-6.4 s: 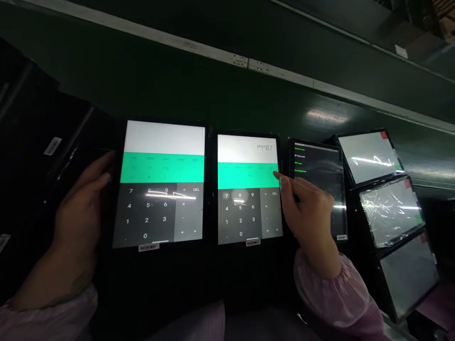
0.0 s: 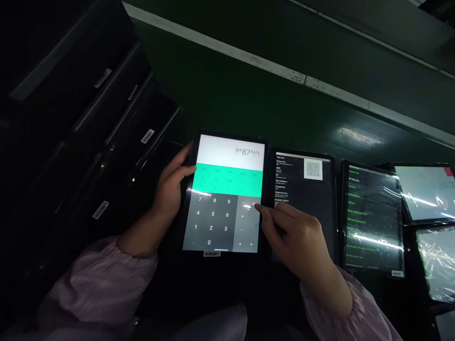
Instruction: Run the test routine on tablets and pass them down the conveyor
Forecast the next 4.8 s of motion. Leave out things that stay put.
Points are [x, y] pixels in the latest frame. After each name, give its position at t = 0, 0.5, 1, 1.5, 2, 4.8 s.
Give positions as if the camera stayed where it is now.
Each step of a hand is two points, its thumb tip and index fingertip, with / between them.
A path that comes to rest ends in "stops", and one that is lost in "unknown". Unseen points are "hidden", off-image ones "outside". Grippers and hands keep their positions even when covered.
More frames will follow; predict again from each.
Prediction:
left hand: [195, 163]/[196, 141] [197, 164]/[196, 141] [197, 163]/[196, 140] [191, 176]/[203, 142] [200, 195]/[199, 137] [205, 168]/[211, 146]
right hand: [266, 208]/[261, 224] [261, 199]/[266, 225] [255, 186]/[251, 196] [261, 185]/[263, 211] [222, 206]/[216, 210] [371, 229]/[350, 220]

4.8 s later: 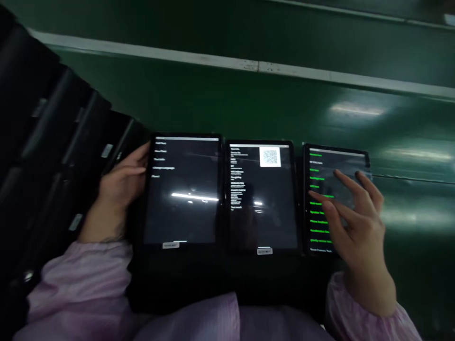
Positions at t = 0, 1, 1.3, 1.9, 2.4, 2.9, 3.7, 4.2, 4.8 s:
right hand: [323, 201]/[308, 195] [340, 186]/[329, 175] [344, 185]/[338, 164] [348, 208]/[325, 210] [333, 221]/[312, 220] [236, 236]/[227, 223] [265, 197]/[257, 186] [297, 165]/[285, 155] [339, 176]/[323, 172]

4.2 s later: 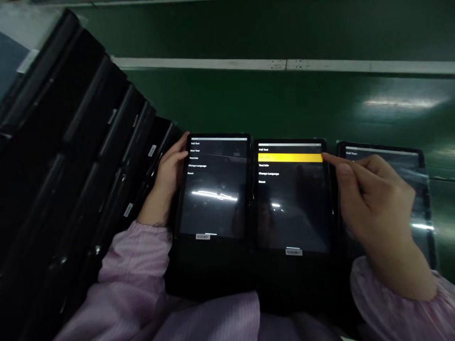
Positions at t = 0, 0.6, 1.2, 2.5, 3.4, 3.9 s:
left hand: [189, 151]/[192, 134] [190, 156]/[193, 143] [192, 158]/[196, 139] [190, 160]/[194, 154] [190, 157]/[193, 139] [188, 156]/[193, 139]
right hand: [339, 164]/[322, 153] [389, 177]/[365, 173] [363, 194]/[342, 192] [404, 187]/[374, 180] [392, 186]/[363, 187] [385, 184]/[358, 186]

